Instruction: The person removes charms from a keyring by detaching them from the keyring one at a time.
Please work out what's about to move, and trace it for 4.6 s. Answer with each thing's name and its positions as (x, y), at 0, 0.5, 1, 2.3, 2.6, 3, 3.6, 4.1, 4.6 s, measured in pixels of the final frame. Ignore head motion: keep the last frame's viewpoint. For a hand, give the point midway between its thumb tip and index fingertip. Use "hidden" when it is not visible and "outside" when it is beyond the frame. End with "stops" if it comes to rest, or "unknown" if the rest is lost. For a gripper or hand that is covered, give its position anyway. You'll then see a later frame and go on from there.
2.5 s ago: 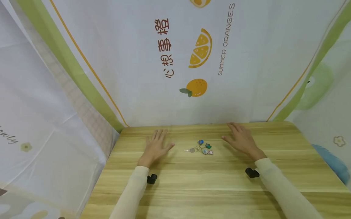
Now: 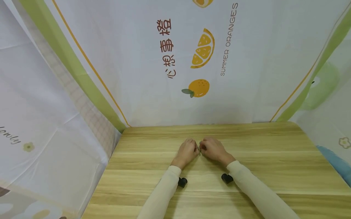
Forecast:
left hand: (194, 150) (194, 151) (195, 144) (197, 139) stops
right hand: (199, 150) (199, 150) (198, 144) (198, 140) stops

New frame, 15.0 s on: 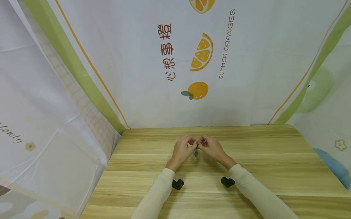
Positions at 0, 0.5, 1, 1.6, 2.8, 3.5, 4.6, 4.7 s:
blue charm with small ring: (198, 146) (198, 144) (198, 146) (199, 146) (214, 141) (222, 139) (234, 136) (234, 136)
right hand: (196, 145) (196, 144) (198, 143) (199, 141) (214, 135) (222, 133) (235, 130) (235, 130)

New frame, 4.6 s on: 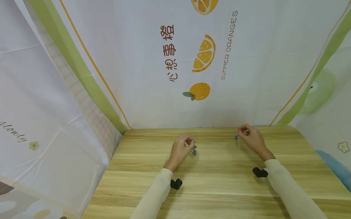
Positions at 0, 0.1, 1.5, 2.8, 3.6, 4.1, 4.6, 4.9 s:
blue charm with small ring: (236, 137) (236, 137) (245, 142) stops
right hand: (236, 131) (237, 131) (248, 136) (255, 142) (248, 138) (227, 138) (205, 144) (200, 148)

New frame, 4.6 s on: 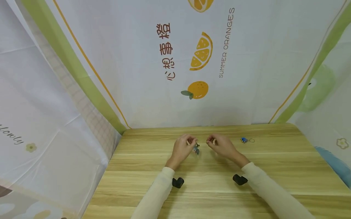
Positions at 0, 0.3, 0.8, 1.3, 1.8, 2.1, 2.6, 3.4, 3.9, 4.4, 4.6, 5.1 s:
right hand: (204, 143) (199, 146) (197, 146) (197, 144) (197, 146) (197, 145) (197, 144) (198, 143) (197, 141) stops

